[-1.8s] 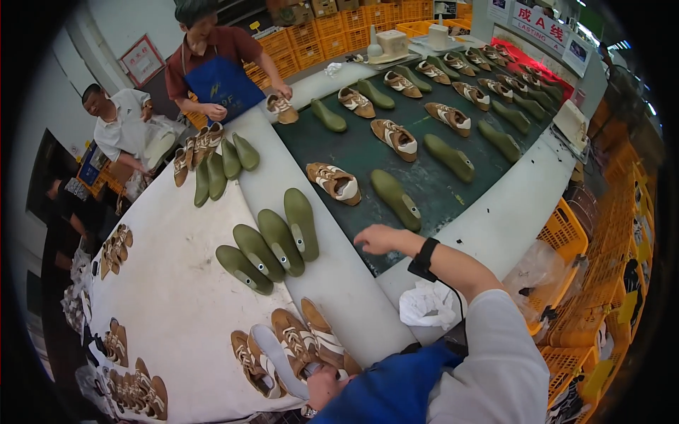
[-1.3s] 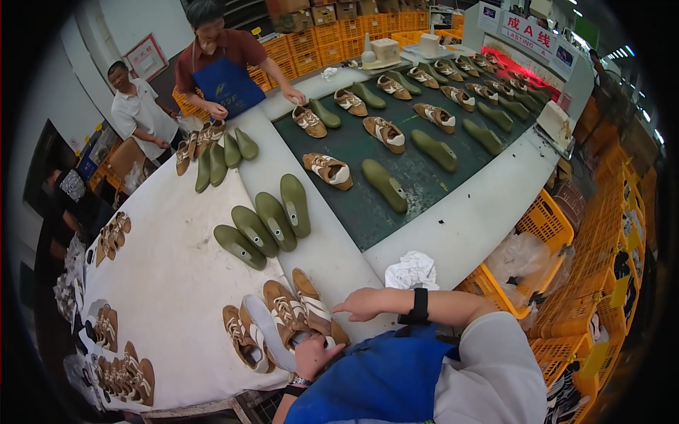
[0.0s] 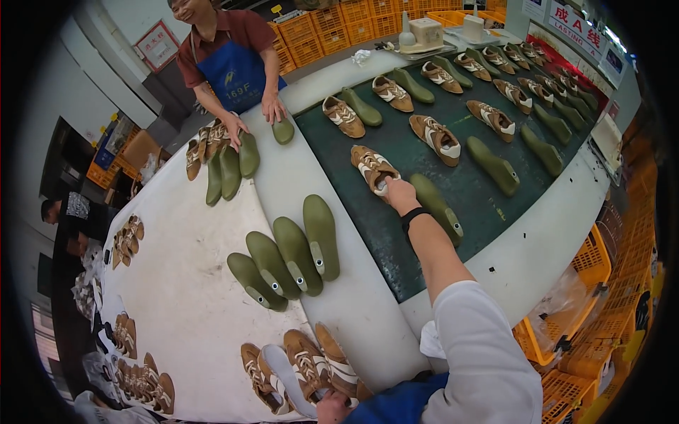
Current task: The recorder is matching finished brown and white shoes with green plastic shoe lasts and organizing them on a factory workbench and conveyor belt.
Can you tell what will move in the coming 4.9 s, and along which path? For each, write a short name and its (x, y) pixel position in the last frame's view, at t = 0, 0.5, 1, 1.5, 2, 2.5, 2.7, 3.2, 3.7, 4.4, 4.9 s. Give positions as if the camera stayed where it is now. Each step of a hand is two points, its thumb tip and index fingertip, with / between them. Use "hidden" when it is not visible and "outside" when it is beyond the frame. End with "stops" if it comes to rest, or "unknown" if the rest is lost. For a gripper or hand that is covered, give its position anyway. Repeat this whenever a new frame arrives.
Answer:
brown and white sneaker: (375, 172) (362, 225) stops
brown and white sneaker: (337, 360) (337, 360) (337, 360) (346, 355) (352, 357) (357, 348) (334, 384) (334, 384) (334, 384) (360, 352) (354, 338)
brown and white sneaker: (308, 366) (299, 381) (295, 390) (325, 423) stops
brown and white sneaker: (284, 378) (284, 378) (284, 378) (279, 374) (285, 367) (299, 370) (308, 390) (279, 381) (317, 368) (321, 381) (321, 381)
brown and white sneaker: (261, 378) (261, 378) (261, 378) (261, 378) (261, 378) (261, 378) (261, 378) (260, 373) (311, 356) (300, 355) (294, 354)
green plastic shoe last: (321, 236) (321, 236) (321, 249) (312, 273) stops
left hand: (359, 398)/(345, 382) (364, 398)/(344, 396) (367, 397)/(348, 390) (308, 395)/(293, 388) (305, 384)/(295, 384) (288, 390)/(283, 387) (284, 399)/(279, 397) (258, 389)/(237, 383) (310, 385)/(297, 371) (320, 374)/(296, 362) (332, 371)/(307, 357)
right hand: (387, 193)/(388, 184) (333, 247)/(329, 224) (341, 270)/(329, 258) (375, 378)/(368, 370) (380, 385)/(373, 374) (385, 358)/(375, 343) (341, 370)/(329, 329) (325, 386)/(290, 371) (358, 383)/(340, 374) (402, 350)/(390, 331) (400, 349)/(394, 329)

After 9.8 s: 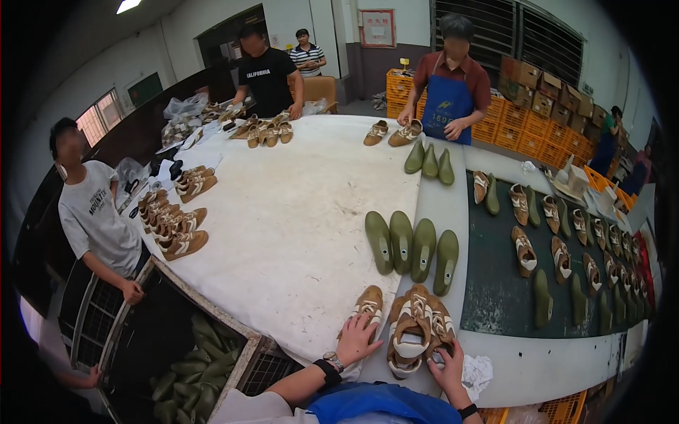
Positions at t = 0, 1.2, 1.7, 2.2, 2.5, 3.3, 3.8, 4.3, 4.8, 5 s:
brown and white sneaker: (440, 324) (438, 334) (438, 334) (438, 334) (438, 334) (442, 333) (480, 298) (498, 248) stops
green plastic shoe last: (447, 262) (447, 256) (480, 269) (501, 285) (504, 286) (513, 293) stops
left hand: (380, 341)/(377, 324) (377, 343)/(373, 326) (369, 343)/(369, 327) (369, 342)/(370, 326) (370, 341)/(371, 325) (376, 341)/(374, 325) (369, 339)/(371, 324) stops
right hand: (431, 364)/(439, 352) (437, 280)/(442, 261) (471, 288)/(475, 274) (491, 308)/(494, 295) (495, 310)/(497, 297) (436, 376)/(437, 366) (479, 327)/(481, 317) (479, 274)/(480, 264) (417, 351)/(413, 339) (412, 346)/(412, 335)

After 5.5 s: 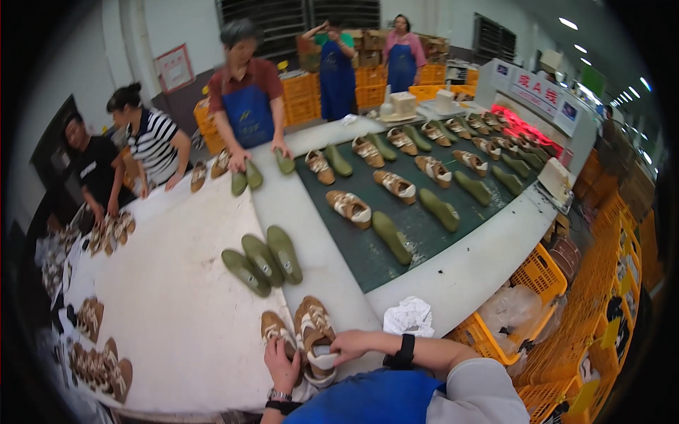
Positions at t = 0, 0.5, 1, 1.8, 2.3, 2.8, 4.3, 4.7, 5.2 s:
green plastic shoe last: (284, 253) (285, 247) (300, 241) (340, 275) stops
left hand: (299, 354)/(286, 341) (300, 350)/(289, 343) (294, 339)/(289, 335) stops
right hand: (338, 365)/(335, 354) (294, 273)/(286, 257) (302, 251)/(293, 236) (348, 298)/(339, 280) unknown

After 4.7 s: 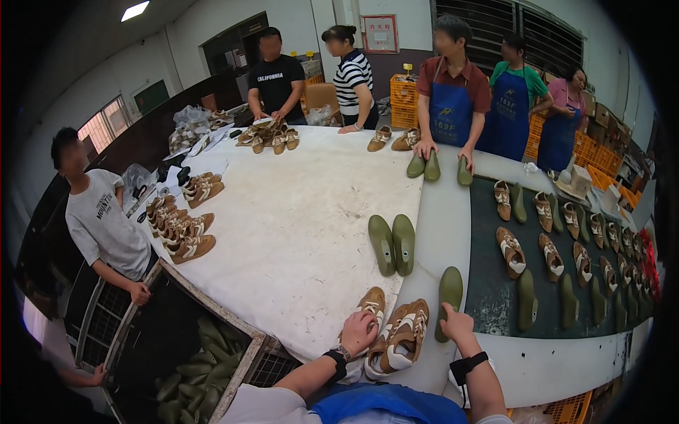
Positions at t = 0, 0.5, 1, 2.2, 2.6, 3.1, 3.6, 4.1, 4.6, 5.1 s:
green plastic shoe last: (450, 299) (450, 300) (450, 299) (449, 298) (450, 299) (449, 299) (450, 299) (450, 300) (472, 288) (488, 285)
right hand: (442, 323)/(446, 304) (442, 323)/(446, 305) (441, 325)/(446, 305) (443, 325)/(446, 305) (442, 325)/(446, 305) (440, 326)/(446, 305) (441, 325)/(446, 305) (440, 324)/(445, 306) (477, 293)/(478, 282) (485, 309)/(485, 292)

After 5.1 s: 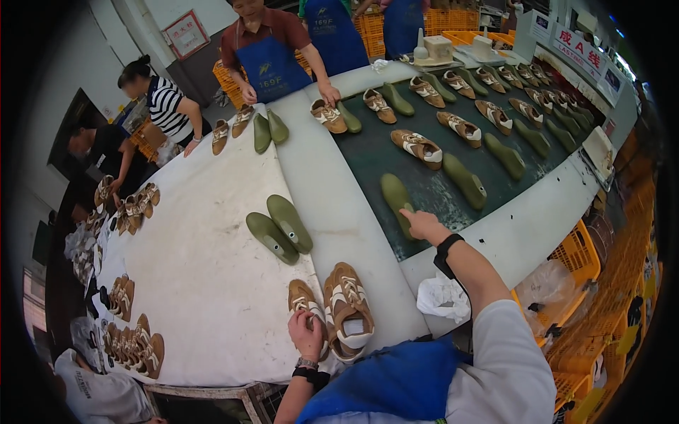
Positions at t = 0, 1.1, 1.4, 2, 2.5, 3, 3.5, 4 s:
brown and white sneaker: (350, 305) (350, 308) (353, 304) (352, 306) (351, 307) (354, 311) (372, 224) (378, 177)
green plastic shoe last: (400, 204) (417, 197) stops
right hand: (411, 228)/(401, 212) (368, 342)/(377, 329) (370, 339)/(370, 330) (364, 338)/(371, 337) (362, 339)/(374, 337) (368, 347)/(374, 342) (394, 257)/(396, 244) (391, 196)/(386, 188)

